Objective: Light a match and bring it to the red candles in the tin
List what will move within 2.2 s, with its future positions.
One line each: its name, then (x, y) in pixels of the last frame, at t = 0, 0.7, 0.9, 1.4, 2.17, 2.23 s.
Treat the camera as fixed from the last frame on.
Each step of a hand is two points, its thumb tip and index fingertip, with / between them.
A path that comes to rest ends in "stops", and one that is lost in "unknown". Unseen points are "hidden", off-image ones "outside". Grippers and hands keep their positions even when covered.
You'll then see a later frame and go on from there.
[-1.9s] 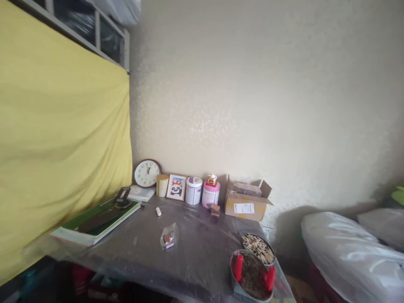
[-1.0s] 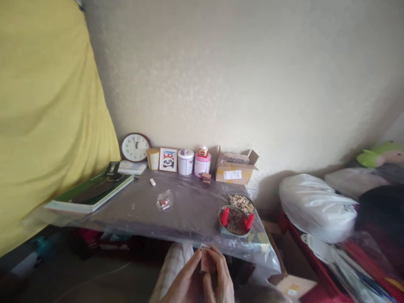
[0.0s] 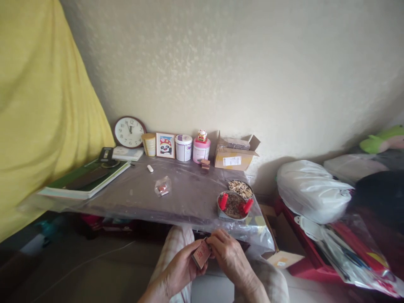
left hand: (202, 239)/(207, 247) (203, 241)/(210, 242) (202, 241)/(209, 241) (203, 243)/(207, 247) (199, 236)/(207, 231) (199, 235)/(206, 230)
right hand: (210, 245)/(208, 249) (213, 243)/(210, 252) (215, 243)/(212, 252) (210, 245)/(203, 249) (223, 233)/(222, 233) (222, 235)/(221, 232)

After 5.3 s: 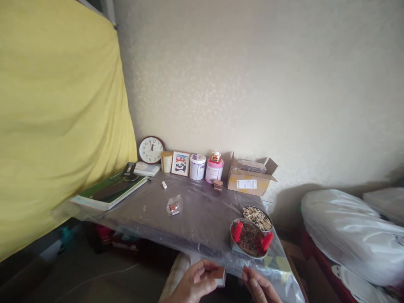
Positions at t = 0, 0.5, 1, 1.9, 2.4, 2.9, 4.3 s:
small brown matchbox: (218, 276) (222, 271) (222, 269) (226, 264) (220, 261) (217, 263) (213, 261)
wooden matchstick: hidden hidden (230, 271) hidden hidden hidden (246, 227)
left hand: (214, 280)/(218, 268) (219, 273)/(219, 266) (220, 271)/(220, 265) (222, 261)/(223, 261) (216, 259)/(219, 262) (213, 258)/(216, 263) (209, 259)/(211, 261)

